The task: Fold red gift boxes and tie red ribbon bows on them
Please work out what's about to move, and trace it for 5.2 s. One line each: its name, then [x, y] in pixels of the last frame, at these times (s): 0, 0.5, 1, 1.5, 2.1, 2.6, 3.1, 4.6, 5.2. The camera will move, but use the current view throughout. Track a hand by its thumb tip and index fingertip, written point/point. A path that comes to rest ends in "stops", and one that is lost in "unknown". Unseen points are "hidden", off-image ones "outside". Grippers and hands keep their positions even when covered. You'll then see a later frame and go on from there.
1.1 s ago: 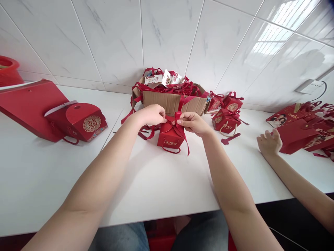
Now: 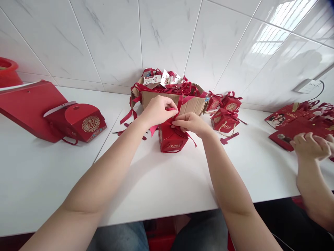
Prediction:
left hand: [178, 112]/[178, 113] [171, 104]/[163, 112] [176, 120]/[171, 120] [168, 123]/[170, 116] [168, 118]/[169, 112] [169, 117]/[170, 112] [171, 115]/[171, 111] [173, 120]/[175, 112] [175, 121]/[175, 113]
right hand: [173, 123]/[174, 129] [172, 117]/[175, 126] [173, 117]/[176, 125] [173, 118]/[179, 114] [171, 123]/[171, 121] [173, 119]/[171, 117] [176, 120]/[173, 120] [175, 119]/[176, 123] [175, 122]/[178, 123]

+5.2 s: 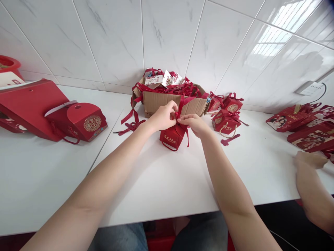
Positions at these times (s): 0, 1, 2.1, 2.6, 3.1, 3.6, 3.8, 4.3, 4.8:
red satin ribbon: [176, 119] [179, 125] [178, 126] [182, 129] [179, 129] stops
left hand: [176, 121]/[177, 113] [174, 122]/[173, 123] [171, 123]/[170, 124] [177, 128]/[178, 129] [175, 126]/[177, 124] [173, 126]/[179, 124] [173, 125]/[178, 126] [176, 127]/[175, 127] [174, 126]/[174, 126]
right hand: [176, 122]/[179, 124] [176, 119]/[176, 122] [185, 132]/[192, 133] [188, 127]/[180, 123] [187, 129]/[180, 127] [186, 132]/[178, 133] [187, 131]/[179, 126] stops

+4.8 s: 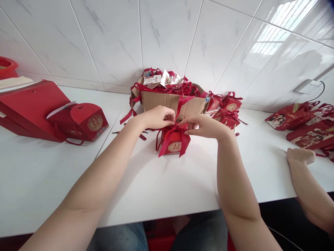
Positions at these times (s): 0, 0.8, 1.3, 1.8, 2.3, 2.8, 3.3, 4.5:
right hand: [186, 133]/[178, 128] [189, 130]/[179, 127] [186, 129]/[178, 129] [186, 131]/[175, 130] [186, 134]/[175, 132] [186, 132]/[176, 129] [188, 125]/[179, 120] [187, 127]/[178, 126]

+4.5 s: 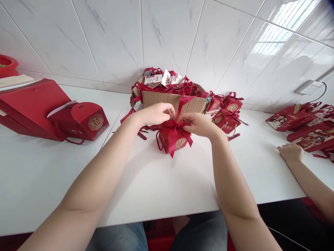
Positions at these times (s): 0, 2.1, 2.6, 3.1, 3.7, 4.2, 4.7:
left hand: [168, 121]/[174, 119] [175, 128]/[177, 126] [176, 127]/[176, 127] [179, 123]/[169, 126] [175, 125]/[167, 127] stops

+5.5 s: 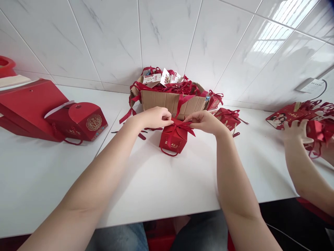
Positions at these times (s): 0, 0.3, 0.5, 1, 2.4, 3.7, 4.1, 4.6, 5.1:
red gift box with gold print: [173, 139] [173, 138] [174, 139] [174, 139] [174, 139] [231, 137] stops
red satin ribbon: [176, 125] [179, 125] [183, 125] [183, 126] [175, 126] [234, 123] [243, 128] stops
left hand: [174, 124]/[164, 127] [174, 124]/[174, 120] [183, 128]/[179, 126] [177, 127]/[175, 126] [158, 80]/[158, 93] [159, 87]/[156, 97] [164, 90]/[161, 100] [135, 89]/[130, 83] [93, 112]/[71, 104]
right hand: [189, 126]/[184, 124] [191, 118]/[190, 117] [192, 116]/[192, 117] [186, 129]/[192, 135] [179, 127]/[180, 114] [229, 126]/[233, 116] [188, 121]/[183, 116] [174, 128]/[170, 124] [174, 128]/[170, 124]

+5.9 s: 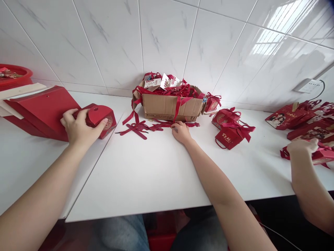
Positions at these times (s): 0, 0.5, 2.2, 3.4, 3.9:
red gift box with gold print: [98, 122] [145, 138] [152, 149] [156, 150] [156, 150]
red satin ribbon: [177, 109] [174, 110] [232, 148] [197, 140] [180, 133]
left hand: [108, 120]/[92, 112] [146, 144]/[141, 126] [144, 158]/[146, 134] [147, 161]/[148, 132] [146, 161]/[149, 133]
right hand: [174, 129]/[170, 127] [174, 127]/[171, 121] [227, 106]/[223, 105] [194, 126]/[190, 132] [176, 136]/[175, 134]

